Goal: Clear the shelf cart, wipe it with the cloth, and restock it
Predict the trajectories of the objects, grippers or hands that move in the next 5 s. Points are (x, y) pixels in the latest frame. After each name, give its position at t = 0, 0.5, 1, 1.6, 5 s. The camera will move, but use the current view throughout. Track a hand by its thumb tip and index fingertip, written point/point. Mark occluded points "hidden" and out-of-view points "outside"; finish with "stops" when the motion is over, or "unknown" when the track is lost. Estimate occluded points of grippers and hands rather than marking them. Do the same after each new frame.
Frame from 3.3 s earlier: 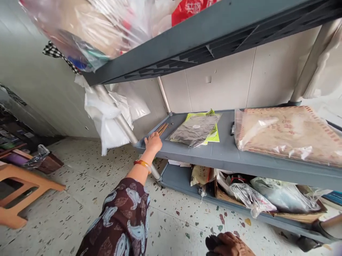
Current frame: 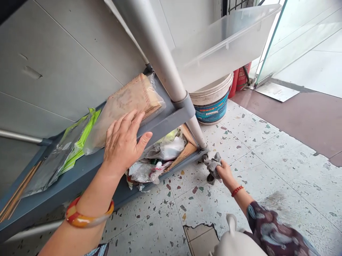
gray cleaning cloth: (213, 165) hidden hidden (196, 164) (145, 246)
left hand: (152, 133)/(145, 112) (152, 135)/(145, 115) (141, 187)/(140, 166) (174, 221)/(174, 207) (146, 251)/(154, 245)

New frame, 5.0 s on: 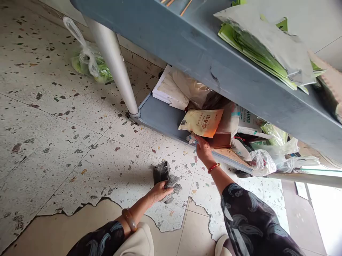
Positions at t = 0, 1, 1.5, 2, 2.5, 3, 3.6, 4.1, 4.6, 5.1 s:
gray cleaning cloth: (167, 181) (166, 199) outside outside outside outside outside outside outside outside
teal lighter: hidden (254, 228) hidden hidden hidden outside (292, 203) (297, 199) outside outside
left hand: (174, 189)/(176, 188) (171, 203)/(170, 192) outside outside outside outside outside outside outside outside
right hand: (197, 144)/(193, 137) (221, 188)/(218, 177) outside/(325, 230) outside/(307, 227) outside/(321, 244) (282, 194)/(275, 205) (228, 178)/(214, 164) (232, 173)/(221, 167) (269, 188)/(253, 190) (295, 188)/(269, 195)

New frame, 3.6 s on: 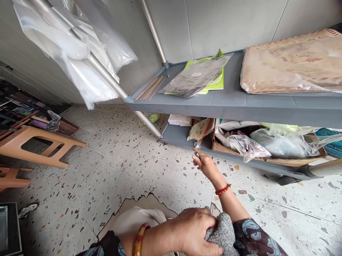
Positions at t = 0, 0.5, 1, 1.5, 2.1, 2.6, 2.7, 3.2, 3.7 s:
gray cleaning cloth: (223, 235) (223, 234) (222, 234) (224, 236) (223, 235) (218, 234) (214, 228) (208, 228) (182, 163)
teal lighter: (197, 154) (196, 151) (196, 151) (204, 152) (202, 152) (193, 172) (186, 179) (173, 128) (173, 128)
left hand: outside/(211, 241) outside/(210, 242) outside/(208, 240) outside/(210, 243) outside/(210, 242) outside/(208, 249) (204, 249)/(201, 248) (202, 247)/(194, 233) (181, 163)/(182, 150)
right hand: (192, 157)/(191, 152) (197, 154)/(195, 153) (196, 152)/(198, 158) (209, 149)/(207, 160) (206, 150)/(205, 161) (195, 178)/(194, 175) (190, 182)/(189, 178) (184, 160)/(184, 159) unknown

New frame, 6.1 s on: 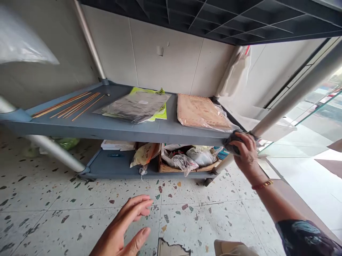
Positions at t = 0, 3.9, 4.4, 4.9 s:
gray cleaning cloth: (235, 142) hidden (239, 165) (236, 163)
left hand: (148, 223)/(154, 202) (212, 188)/(205, 184) (213, 184)/(202, 184) unknown

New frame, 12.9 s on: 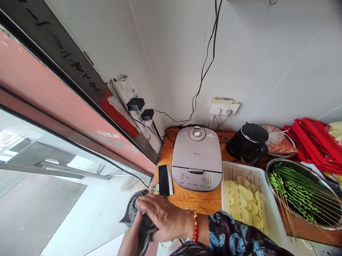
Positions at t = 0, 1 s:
gray cleaning cloth: (139, 217) (142, 247)
left hand: (142, 210)/(146, 201) (143, 236)/(145, 229)
right hand: (145, 235)/(137, 199) (198, 169)/(195, 150)

